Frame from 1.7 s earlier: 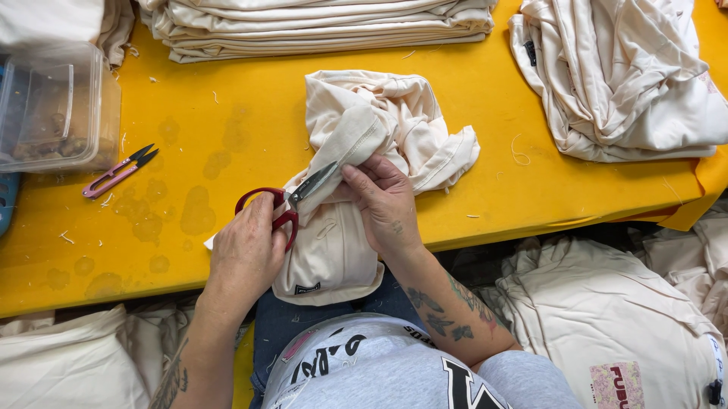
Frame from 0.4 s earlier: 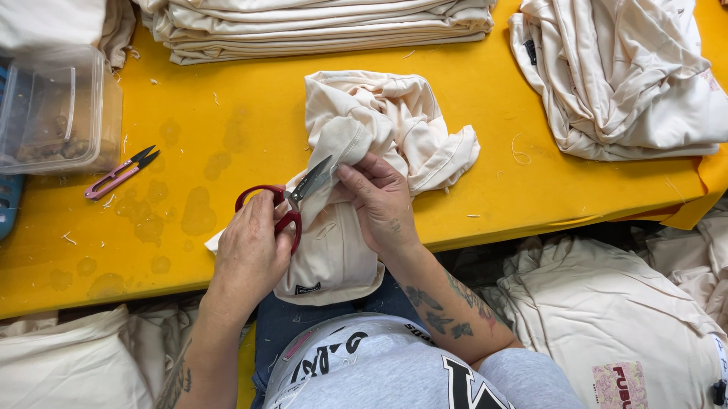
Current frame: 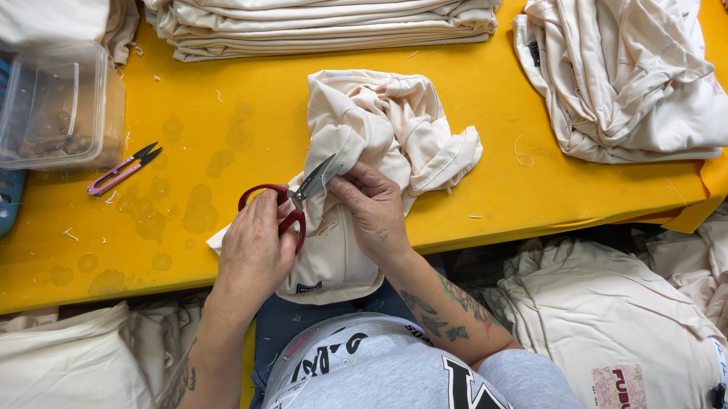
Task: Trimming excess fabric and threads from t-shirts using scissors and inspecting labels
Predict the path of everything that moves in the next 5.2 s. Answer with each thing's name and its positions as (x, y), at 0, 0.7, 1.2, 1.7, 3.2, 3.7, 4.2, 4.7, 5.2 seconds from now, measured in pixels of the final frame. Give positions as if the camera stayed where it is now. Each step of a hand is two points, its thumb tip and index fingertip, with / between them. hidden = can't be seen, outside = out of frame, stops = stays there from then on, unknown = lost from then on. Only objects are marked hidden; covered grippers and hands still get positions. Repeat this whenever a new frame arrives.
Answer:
cream t-shirt: (364, 157) (366, 156) (366, 155) (367, 156) (358, 181) (349, 178) (360, 161) (360, 162) (359, 152)
red-handled scissors: (292, 198) (297, 200) (301, 196) (301, 194) (294, 192) (294, 202) (336, 190) (298, 172) (292, 180)
left hand: (286, 229)/(284, 204) (284, 233)/(287, 208) (289, 231)/(291, 203) (288, 229)/(292, 202) (322, 205)/(298, 190) (317, 208)/(300, 196) (365, 199)/(331, 182) (311, 184)/(296, 173) (292, 205)/(287, 172)
right hand: (329, 180)/(333, 159) (330, 179)/(339, 151) (332, 187)/(341, 154) (327, 191)/(340, 153) (419, 230)/(420, 228) (344, 210)/(354, 189) (406, 111)/(390, 99) (386, 138)/(424, 98) (350, 158)/(402, 112)

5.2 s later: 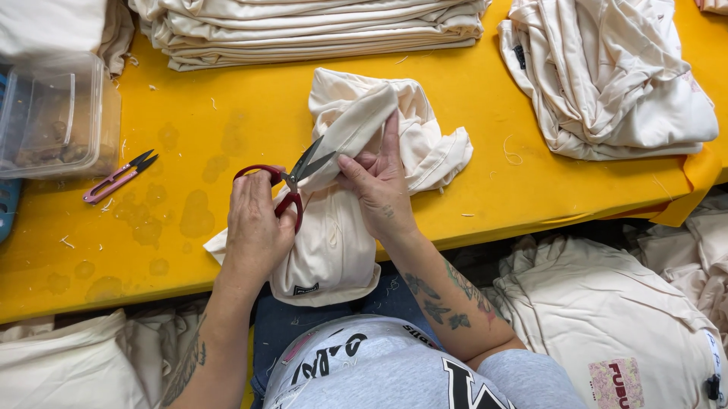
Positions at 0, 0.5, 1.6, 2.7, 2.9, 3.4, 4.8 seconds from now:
cream t-shirt: (353, 153) (351, 153) (344, 159) stops
red-handled scissors: (288, 182) (287, 201) (279, 205) (275, 215) stops
left hand: (288, 206)/(282, 174) (285, 230)/(278, 199) (282, 232)/(273, 201) (277, 245)/(262, 215) stops
right hand: (343, 159)/(393, 113) (324, 171)/(325, 147) (326, 175)/(364, 126) (310, 182)/(309, 167) (309, 182)/(309, 167) (310, 181)/(310, 167) (302, 188)/(312, 165)

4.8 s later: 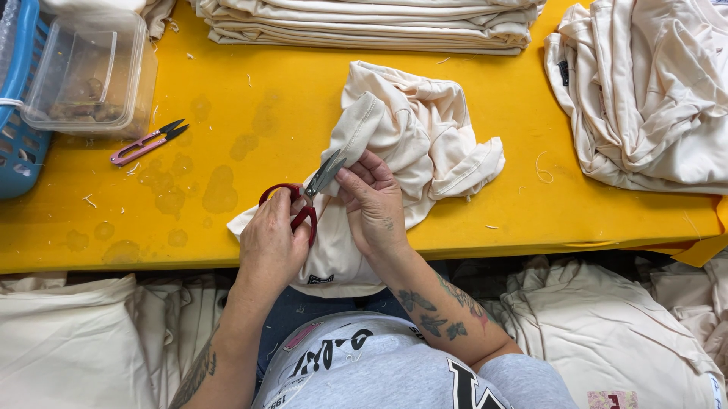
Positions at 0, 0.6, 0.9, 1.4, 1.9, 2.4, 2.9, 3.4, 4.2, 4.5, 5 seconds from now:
red-handled scissors: (306, 194) (306, 194) (306, 192) (306, 193) (306, 192) (307, 192) (307, 190) (306, 190) (307, 189) (307, 189) (243, 168)
left hand: (299, 223)/(296, 195) (295, 222)/(295, 198) (295, 222)/(293, 198) (296, 221)/(295, 197) (295, 220)/(294, 197) (296, 220)/(294, 197) (296, 219)/(295, 193) (295, 219)/(294, 194) (296, 216)/(295, 194) (296, 219)/(296, 197) (248, 192)/(231, 180)

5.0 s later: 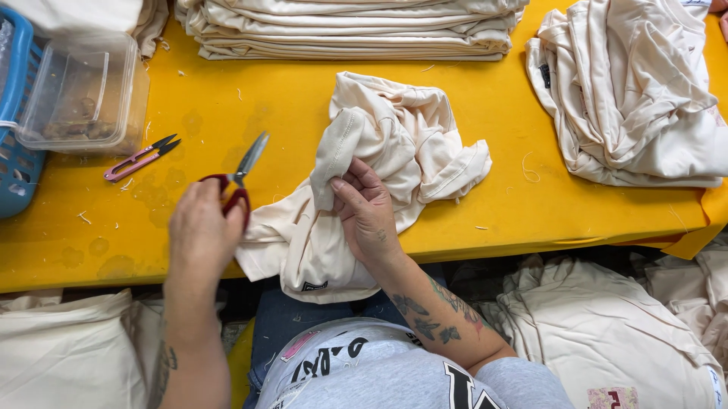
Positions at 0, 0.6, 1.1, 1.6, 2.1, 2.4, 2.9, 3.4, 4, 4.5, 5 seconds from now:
cream t-shirt: (370, 161) (366, 180) (379, 192) (408, 179) (360, 210) (363, 211) (366, 210) (350, 203) (344, 209) (322, 217) (343, 224)
red-handled scissors: (235, 180) (158, 166) (136, 178) stops
left hand: (241, 202)/(224, 192) (143, 168)/(132, 167) (360, 230)/(348, 232) (80, 152)/(81, 130) (299, 179)/(297, 155) (315, 212)/(320, 187) (327, 134)/(318, 137) (422, 215)/(418, 215) (415, 192)/(431, 173) (383, 178)/(385, 173) (174, 161)/(165, 145)
right hand: (334, 182)/(341, 154) (480, 169)/(509, 147) (461, 225)/(461, 207) outside (437, 231)/(466, 190) (450, 213)/(451, 203) (430, 207)/(437, 199) (456, 183)/(450, 183) (429, 188)/(424, 185) (396, 177)/(396, 170) (398, 179)/(395, 175)

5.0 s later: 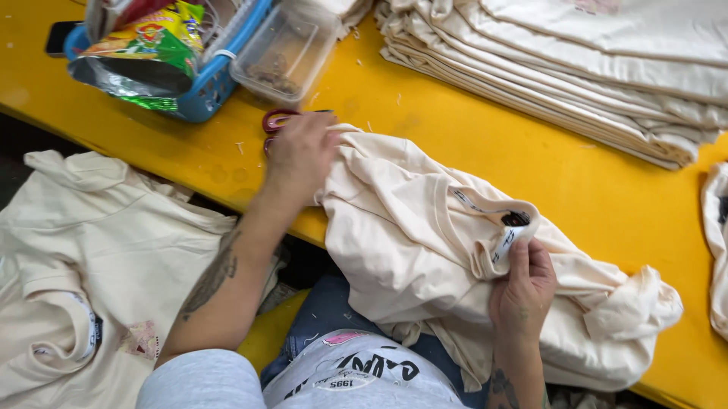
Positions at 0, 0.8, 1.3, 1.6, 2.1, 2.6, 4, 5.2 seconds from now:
cream t-shirt: (444, 256) (438, 245) (451, 250) (452, 245) (456, 242) (459, 243) stops
pink thread snips: (314, 121) (314, 127) (331, 109) (447, 181) (522, 244) (523, 245) (528, 226) (531, 246)
left hand: (337, 134)/(337, 118) (312, 132)/(307, 132) (315, 117)/(315, 111) (419, 181)/(437, 169) (508, 256)/(519, 230) (510, 254)/(518, 233) (522, 247)/(534, 206) (514, 250)/(529, 238)

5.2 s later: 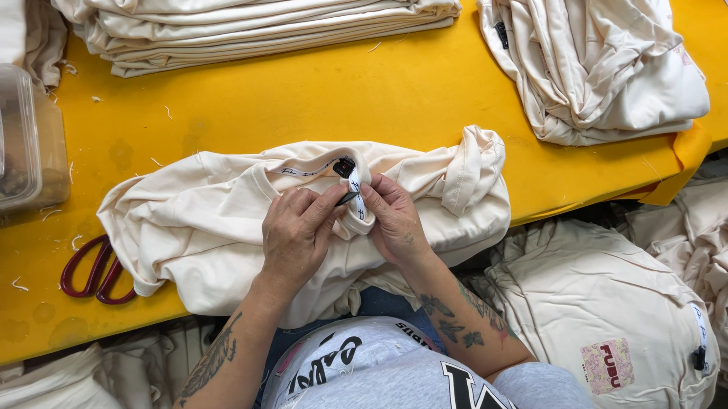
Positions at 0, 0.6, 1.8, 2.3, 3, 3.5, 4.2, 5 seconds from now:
pink thread snips: (344, 199) (342, 200) (329, 223) (309, 216) (317, 211) (337, 205) (344, 203) (344, 200)
left hand: (344, 205)/(348, 186) (344, 207)/(346, 182) (338, 205)/(337, 206) (334, 204)/(334, 199) (341, 206)/(342, 204) (344, 215)/(341, 185) (348, 213)/(346, 187) (348, 210)/(347, 183)

